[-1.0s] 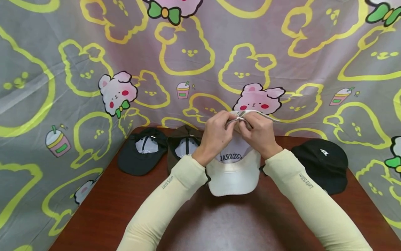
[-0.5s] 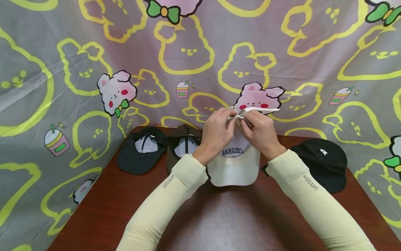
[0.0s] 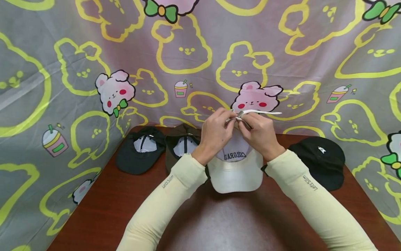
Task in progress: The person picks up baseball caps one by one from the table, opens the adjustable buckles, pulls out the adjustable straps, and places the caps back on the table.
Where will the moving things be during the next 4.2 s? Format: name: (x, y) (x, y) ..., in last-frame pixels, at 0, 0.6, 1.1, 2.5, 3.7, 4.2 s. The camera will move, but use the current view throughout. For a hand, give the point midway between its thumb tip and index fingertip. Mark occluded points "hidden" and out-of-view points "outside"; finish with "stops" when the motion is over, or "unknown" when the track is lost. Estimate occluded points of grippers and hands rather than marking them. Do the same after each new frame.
white baseball cap with COLORADO lettering: (236, 155) (231, 156) (234, 162) (237, 160) (238, 166) (237, 167)
left hand: (236, 117) (233, 119) (235, 121) (235, 124) (238, 127) (238, 126)
right hand: (239, 120) (237, 123) (240, 125) (239, 127) (244, 129) (242, 130)

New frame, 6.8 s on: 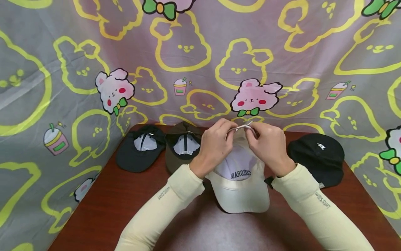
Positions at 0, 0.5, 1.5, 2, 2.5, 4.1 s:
white baseball cap with COLORADO lettering: (239, 172) (238, 172) (241, 175) (246, 176) (263, 173) (287, 108)
left hand: (236, 127) (237, 125) (239, 136) (246, 139) (242, 142) (220, 165)
right hand: (248, 130) (246, 131) (247, 133) (247, 137) (269, 138) (303, 113)

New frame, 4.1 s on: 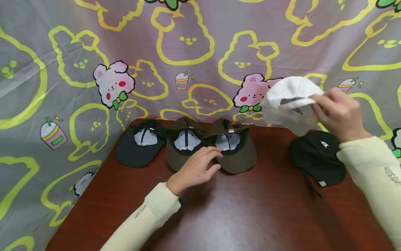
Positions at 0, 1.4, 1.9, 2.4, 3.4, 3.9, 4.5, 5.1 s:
white baseball cap with COLORADO lettering: (293, 105) (267, 146) (272, 149) stops
dark brown baseball cap: (231, 145) (231, 145) (231, 145) (231, 145) (225, 132) (226, 131) (227, 130) (228, 138)
left hand: (221, 163) (214, 165) (216, 166) (214, 167) (210, 162) (208, 160) (202, 149) (212, 111)
right hand: (310, 111) (270, 169) (263, 175) (231, 163) (230, 146) (233, 146) (233, 144) (224, 151)

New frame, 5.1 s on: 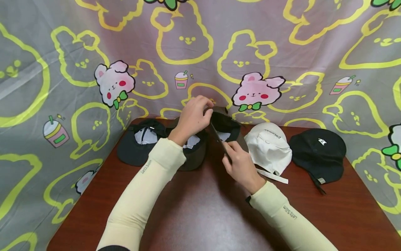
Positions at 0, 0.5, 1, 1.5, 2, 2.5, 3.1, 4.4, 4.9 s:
dark brown baseball cap: (226, 135) (223, 138) (217, 138) (217, 142) (224, 143) (227, 148) (230, 156) (228, 160) (228, 161)
left hand: (212, 109) (205, 121) (203, 111) (210, 113) (216, 115) (218, 120) (218, 129) (227, 126) (225, 121)
right hand: (223, 148) (220, 156) (216, 162) (231, 140) (242, 129) (238, 127) (239, 126) (231, 131) (234, 133)

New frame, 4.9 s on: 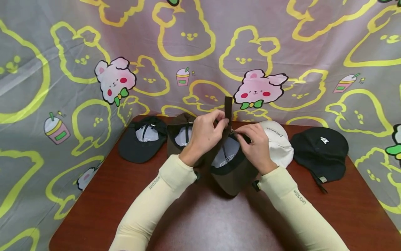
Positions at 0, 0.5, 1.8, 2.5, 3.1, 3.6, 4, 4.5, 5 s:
dark brown baseball cap: (231, 160) (230, 162) (228, 163) (227, 164) (227, 164) (226, 168) (226, 167) (226, 170) (227, 174)
left hand: (227, 120) (229, 120) (227, 131) (225, 131) (229, 129) (227, 132) stops

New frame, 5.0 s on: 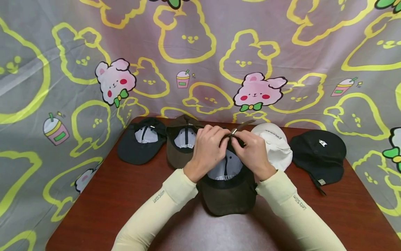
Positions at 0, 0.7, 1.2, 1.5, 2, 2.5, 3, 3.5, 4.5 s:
dark brown baseball cap: (227, 176) (226, 180) (226, 182) (226, 183) (228, 184) (228, 185) (227, 185) (228, 190) (230, 194)
left hand: (229, 134) (228, 139) (227, 137) (227, 137) (227, 140) (227, 138) (226, 138) (225, 141) (227, 144)
right hand: (232, 137) (232, 138) (229, 139) (228, 140) (232, 138) (230, 140) (227, 141) (229, 141) (228, 148)

